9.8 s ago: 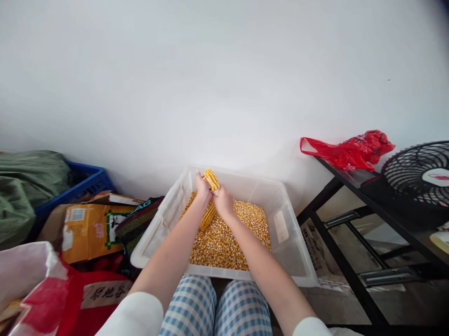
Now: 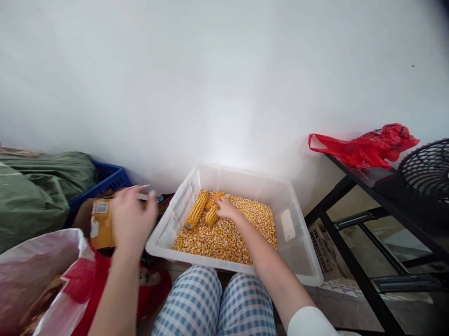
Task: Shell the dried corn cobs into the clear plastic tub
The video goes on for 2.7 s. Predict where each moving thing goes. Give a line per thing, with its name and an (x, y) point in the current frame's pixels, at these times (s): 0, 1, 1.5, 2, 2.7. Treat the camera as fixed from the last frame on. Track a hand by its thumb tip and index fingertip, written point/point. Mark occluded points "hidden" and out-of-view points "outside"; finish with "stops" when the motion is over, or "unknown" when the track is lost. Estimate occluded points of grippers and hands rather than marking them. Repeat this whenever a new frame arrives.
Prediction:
yellow corn cob: (213, 213) (219, 210) (222, 212) (218, 207) (214, 203)
green pointed tool: hidden (244, 224) (234, 214) (227, 250) (227, 250)
left hand: (155, 196)/(151, 185) (220, 198)/(215, 200) (224, 203)/(222, 200) (222, 214)/(225, 197) (220, 204)/(216, 193)
right hand: (218, 211)/(214, 203) (235, 216)/(234, 216) (235, 202)/(235, 210) (206, 240)/(204, 235) (246, 215)/(242, 210)

